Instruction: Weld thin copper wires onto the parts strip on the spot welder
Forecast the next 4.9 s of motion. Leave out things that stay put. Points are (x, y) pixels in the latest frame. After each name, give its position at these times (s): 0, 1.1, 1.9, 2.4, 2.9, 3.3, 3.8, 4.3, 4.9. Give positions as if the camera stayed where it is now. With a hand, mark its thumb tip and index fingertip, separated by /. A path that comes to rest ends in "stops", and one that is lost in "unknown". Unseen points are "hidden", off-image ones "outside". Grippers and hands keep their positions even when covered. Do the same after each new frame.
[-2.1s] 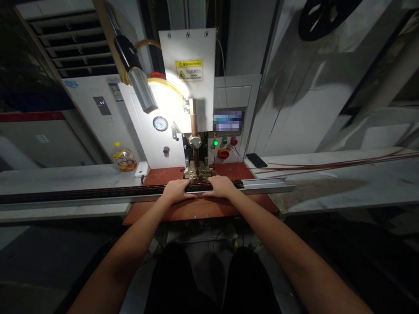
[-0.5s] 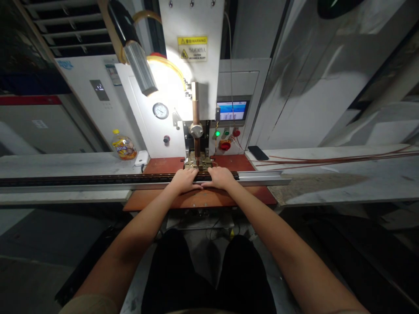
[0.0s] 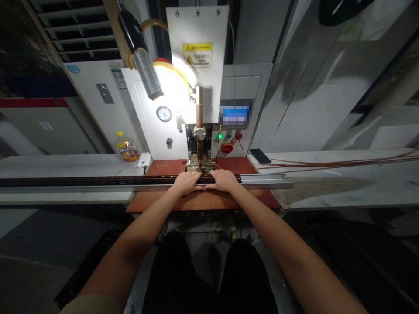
long aluminium rail holding the parts strip: (149, 183) (145, 183) (145, 182) (142, 183) (137, 183) (134, 183) (134, 182) stops
left hand: (206, 189)/(200, 176) (206, 190)/(202, 174) (213, 187)/(210, 174) (203, 189)/(201, 174) (198, 190)/(194, 175) (204, 192)/(198, 175) (201, 189)/(193, 176) stops
right hand: (203, 187)/(212, 176) (208, 186)/(216, 176) (210, 185)/(217, 176) (213, 187)/(218, 173) (204, 186)/(212, 177) (203, 186)/(211, 178) stops

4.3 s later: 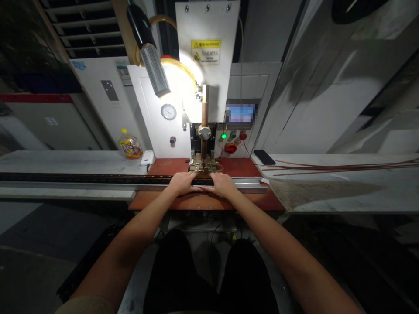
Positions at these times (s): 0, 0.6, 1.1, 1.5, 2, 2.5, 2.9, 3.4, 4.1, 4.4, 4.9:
long aluminium rail holding the parts strip: (136, 182) (135, 183) (135, 181) (135, 180) (132, 179) (127, 181) (128, 179) (131, 177) (133, 175) (135, 175) (138, 174)
left hand: (202, 190)/(194, 179) (202, 189)/(194, 178) (202, 186)/(192, 177) (194, 192)/(192, 172) (188, 186)/(187, 172) (184, 188)/(182, 176) (183, 187)/(179, 176) (187, 186)/(180, 176) stops
right hand: (202, 188)/(211, 178) (204, 188)/(212, 176) (207, 190)/(209, 172) (207, 190)/(209, 172) (207, 187)/(213, 171) (210, 188)/(221, 179) (207, 186)/(218, 179) (207, 185)/(219, 178) (207, 181)/(219, 177) stops

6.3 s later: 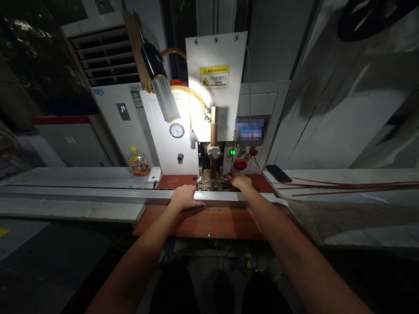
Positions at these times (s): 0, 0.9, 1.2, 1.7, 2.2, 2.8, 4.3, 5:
left hand: (205, 205)/(197, 192) (205, 207)/(200, 188) (217, 192)/(212, 185) (222, 185)/(222, 185) (225, 188)/(223, 187) (199, 205)/(192, 191) stops
right hand: (226, 175)/(232, 179) (229, 181)/(231, 189) (228, 182)/(229, 190) (226, 185)/(226, 188) (230, 185)/(229, 191) (231, 182)/(230, 188) stops

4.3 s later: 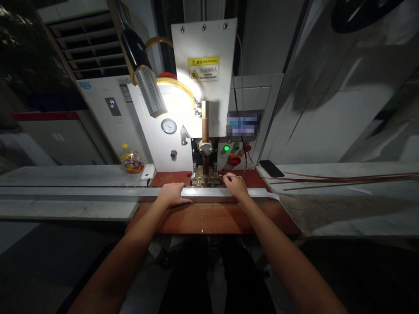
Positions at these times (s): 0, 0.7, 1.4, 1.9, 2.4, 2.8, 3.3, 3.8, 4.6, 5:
left hand: (193, 202)/(184, 190) (192, 203)/(184, 190) (192, 203)/(184, 190) (193, 202)/(184, 190) (193, 202)/(184, 190) (193, 202)/(185, 190) (192, 202)/(184, 189) (193, 202)/(183, 190) (184, 202)/(180, 188) (184, 202)/(179, 189)
right hand: (225, 176)/(223, 180) (226, 176)/(224, 183) (225, 177)/(224, 183) (220, 179)/(220, 185) (219, 179)/(218, 183) stops

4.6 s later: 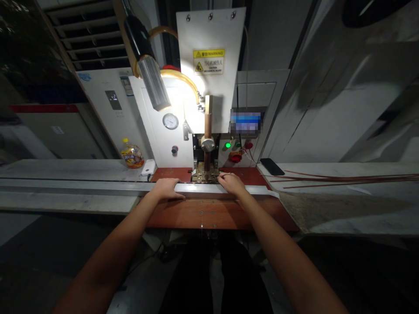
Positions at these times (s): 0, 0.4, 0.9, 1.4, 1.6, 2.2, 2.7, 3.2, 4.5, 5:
short thin copper wire: (223, 175) (223, 177) (223, 178) (223, 180) (223, 180) (224, 180) (227, 180) (229, 180) stops
left hand: (184, 198)/(180, 184) (184, 198)/(179, 185) (183, 199)/(179, 185) (184, 200)/(178, 188) (184, 200)/(178, 188) (184, 200)/(178, 188) (187, 199)/(181, 188) (189, 199)/(182, 189) (194, 199)/(188, 185) (193, 199)/(188, 185)
right hand: (219, 177)/(218, 180) (218, 178)/(217, 181) (218, 180)/(218, 182) (218, 182)/(219, 183) (219, 182)/(220, 183) (220, 182)/(221, 183) (223, 182)/(224, 183) (225, 182)/(226, 183) (229, 181)/(228, 182) (227, 179)/(227, 180)

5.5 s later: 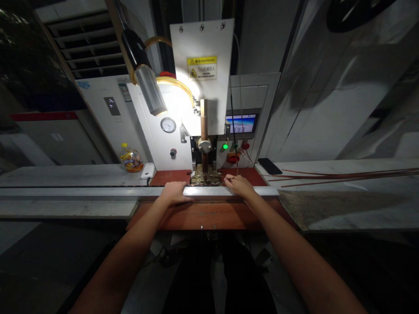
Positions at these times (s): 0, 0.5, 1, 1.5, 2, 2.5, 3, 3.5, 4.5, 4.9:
right hand: (225, 180)/(225, 182) (225, 178)/(225, 180) (225, 176)/(225, 179) (220, 175)/(220, 179) (217, 178)/(216, 181) stops

